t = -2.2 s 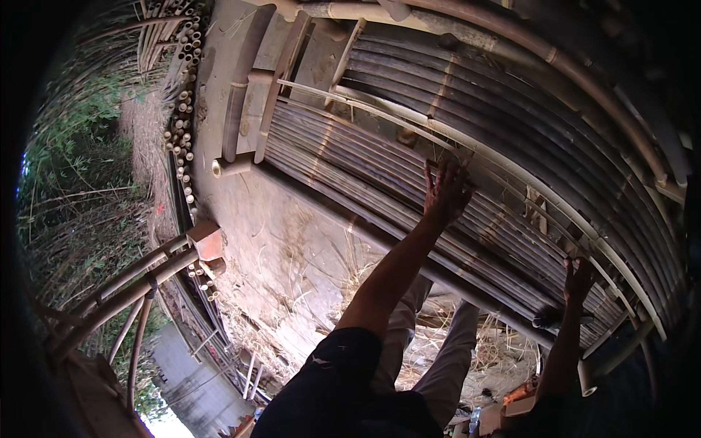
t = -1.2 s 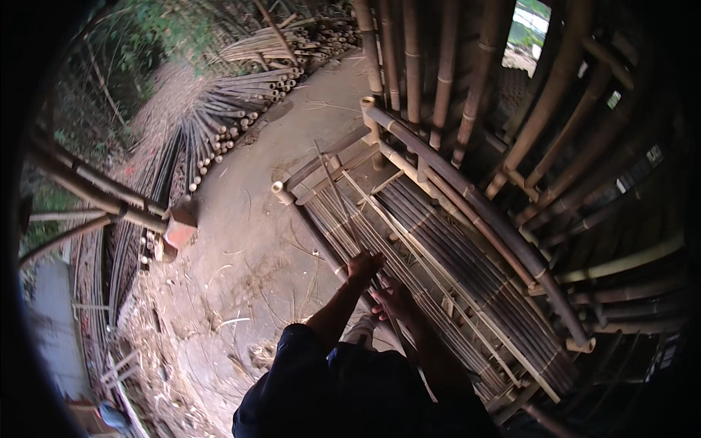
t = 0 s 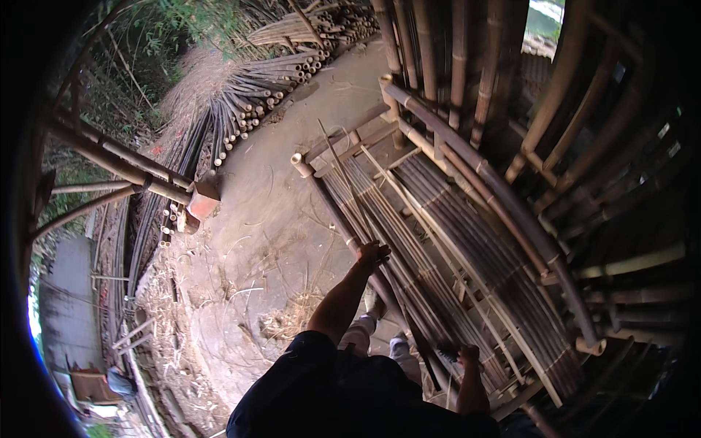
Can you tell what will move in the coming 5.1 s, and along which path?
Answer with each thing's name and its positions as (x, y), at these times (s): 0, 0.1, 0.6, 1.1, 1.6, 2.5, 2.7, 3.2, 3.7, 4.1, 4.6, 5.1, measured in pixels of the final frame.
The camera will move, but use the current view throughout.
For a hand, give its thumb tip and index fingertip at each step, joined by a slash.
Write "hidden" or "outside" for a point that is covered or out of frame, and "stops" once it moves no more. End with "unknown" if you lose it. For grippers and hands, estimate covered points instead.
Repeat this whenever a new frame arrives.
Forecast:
long thin bamboo strip: (378, 257) (380, 259) (393, 243) (345, 215) (280, 212) (251, 243) (259, 238) (270, 230) (259, 246) (249, 256) (262, 265) (258, 255)
large knife with black handle: (455, 353) (463, 364) (464, 359) (468, 364) (428, 239) (310, 187) (291, 208) (301, 202) (323, 173) (336, 180) (351, 187) (390, 166)
left hand: (378, 243)/(380, 239) (383, 245)/(384, 242) (393, 233)/(394, 231) (349, 197)/(349, 197) (256, 266)/(264, 261) (244, 257)/(256, 250) (250, 241)/(264, 238) (262, 245)/(274, 236) (251, 284)/(256, 260) (226, 310)/(236, 292) (223, 337)/(230, 323) (236, 321)/(240, 306)
right hand: (462, 345)/(460, 349) (460, 364)/(458, 368) (466, 337)/(458, 345) (467, 344)/(461, 349) (396, 252)/(398, 262) (279, 217)/(292, 221) (281, 228)/(288, 227) (292, 222)/(302, 222) (307, 198)/(318, 194) (320, 197)/(331, 192) (329, 208)/(339, 203) (314, 181)/(321, 187)

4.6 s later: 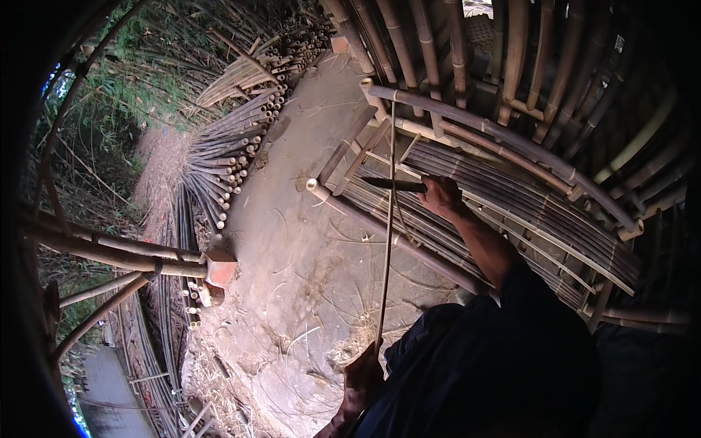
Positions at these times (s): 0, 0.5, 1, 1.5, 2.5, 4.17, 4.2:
long thin bamboo strip: (387, 274) (384, 262) (418, 257) (410, 263) (161, 381) (328, 295) (332, 299)
large knife with black handle: (399, 185) (438, 148) (464, 100) (443, 107) (226, 323) (490, 327) (484, 352)
left hand: (377, 373)/(375, 354) (388, 344)/(384, 328) (387, 363)/(388, 351) (380, 366)/(385, 357) (267, 341)/(278, 336) (325, 305)/(319, 299) (330, 313)/(327, 307)
right hand: (419, 195)/(426, 187) (420, 164)/(426, 169) (446, 115)/(447, 119) (437, 118)/(443, 120) (233, 353)/(245, 345) (468, 357)/(469, 363) (471, 363)/(470, 369)

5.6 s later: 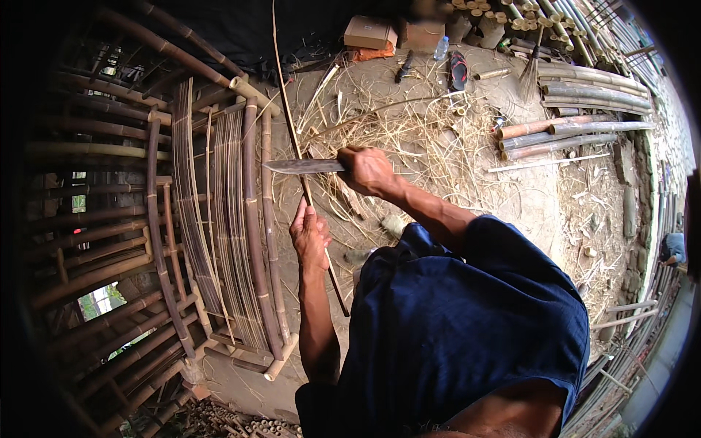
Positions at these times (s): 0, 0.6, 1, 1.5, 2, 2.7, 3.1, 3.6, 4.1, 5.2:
long thin bamboo strip: (303, 184) (304, 191) (297, 190) (295, 206) (293, 197) (289, 191) (285, 186) (294, 183) (297, 174) (293, 194)
large knife with black handle: (313, 166) (308, 171) (290, 197) (285, 181) (326, 146) (308, 166) (299, 177) (288, 179) (291, 189) (374, 174)
left hand: (310, 206)/(304, 195) (310, 221)/(311, 205) (305, 232)/(307, 215) (302, 246)/(306, 227) (306, 238)/(295, 223) (302, 232)/(297, 220) (300, 222)/(297, 211) (307, 225)/(307, 211) (310, 223)/(310, 209) (308, 234)/(296, 222)
right hand: (340, 167)/(347, 162) (328, 168)/(332, 158) (313, 178)/(320, 169) (310, 183)/(314, 177) (327, 152)/(329, 152) (345, 181)/(353, 184) (325, 183)/(332, 179) (315, 176)/(316, 167) (315, 176)/(320, 170) (352, 158)/(360, 165)

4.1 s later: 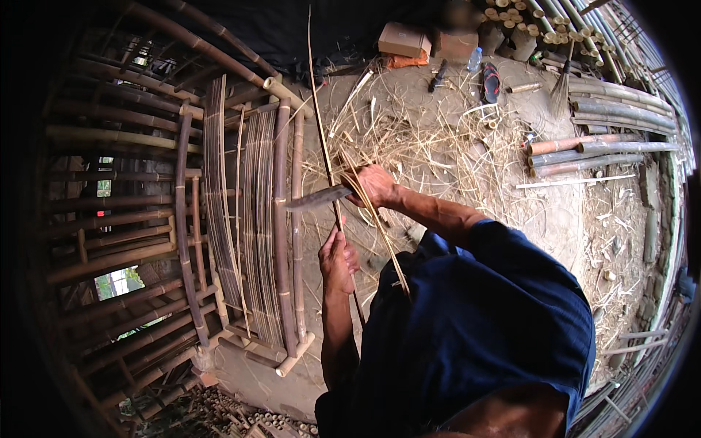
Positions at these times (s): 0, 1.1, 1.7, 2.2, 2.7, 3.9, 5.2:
long thin bamboo strip: (331, 184) (326, 201) (333, 191) (330, 192) (334, 190) (364, 189) (263, 336)
large knife with black handle: (324, 196) (405, 186) (336, 200) (336, 139) (376, 146) (381, 123) (254, 271)
left hand: (340, 232)/(341, 217) (338, 241)/(327, 229) (346, 230)/(334, 219) (342, 262)/(333, 248) (350, 281)/(341, 264) (370, 298)/(358, 296) (268, 361)/(274, 359)
right hand: (348, 186)/(353, 181) (384, 169)/(392, 176) (350, 206)/(365, 196) (344, 150)/(365, 158) (373, 132)/(383, 153) (361, 139)/(364, 143) (255, 282)/(265, 282)

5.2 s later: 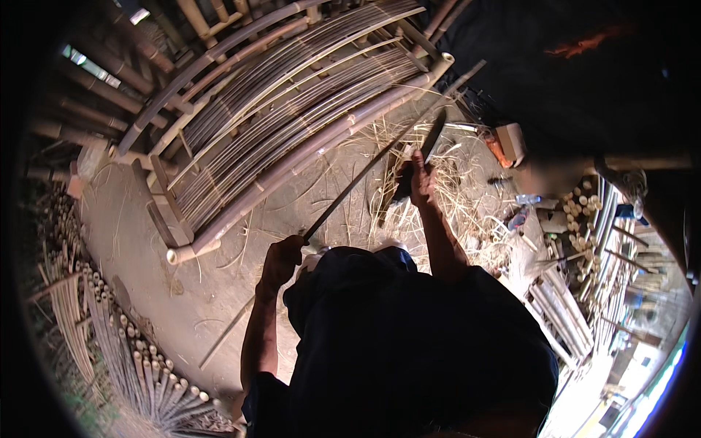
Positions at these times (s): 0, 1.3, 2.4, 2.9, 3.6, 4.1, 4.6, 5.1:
long thin bamboo strip: (334, 206) (379, 123) (377, 108) (366, 107) (344, 111) (335, 104) (318, 106) (299, 122)
large knife with black handle: (427, 145) (417, 101) (409, 79) (391, 81) (360, 99) (324, 123) (312, 121) (288, 140)
left hand: (302, 244)/(304, 247) (305, 210)/(315, 203) (332, 169)/(339, 157) (342, 146)/(348, 136) (321, 135)/(329, 125) (309, 130)/(322, 127) (293, 136)/(308, 137) (273, 152)/(285, 150)
right hand: (415, 152)/(406, 161) (427, 111)/(417, 123) (416, 84)/(410, 112) (393, 95)/(387, 120) (363, 114)/(360, 136) (339, 130)/(340, 152) (323, 129)/(325, 150) (296, 152)/(303, 169)

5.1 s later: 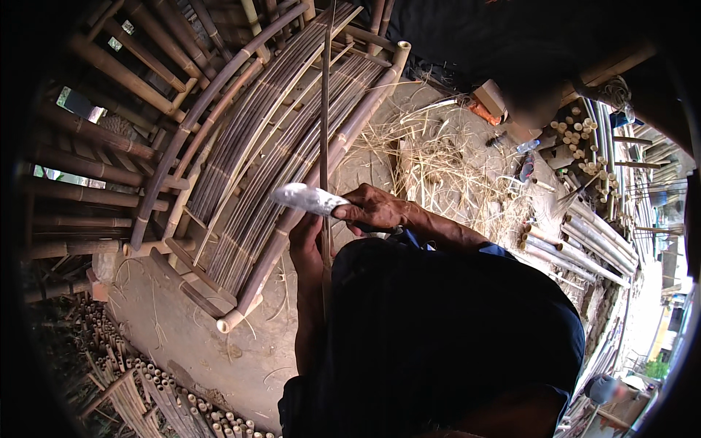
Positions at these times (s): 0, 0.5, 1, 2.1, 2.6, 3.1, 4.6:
long thin bamboo strip: (324, 181) (307, 208) (285, 229) (247, 132) (247, 118) (235, 150) (233, 178)
large knife with black handle: (324, 203) (300, 233) (278, 265) (281, 63) (304, 58) (306, 74) (252, 139)
left hand: (312, 216)/(320, 210) (291, 235)/(306, 231) (273, 247)/(283, 242) (232, 180)/(230, 162) (210, 149)/(208, 138) (182, 180)/(181, 179) (211, 236)/(202, 227)
right hand: (338, 213)/(345, 223) (319, 245)/(328, 251) (295, 272)/(307, 276) (271, 64)/(272, 70) (296, 62)/(296, 65) (297, 80)/(301, 81) (248, 142)/(252, 147)

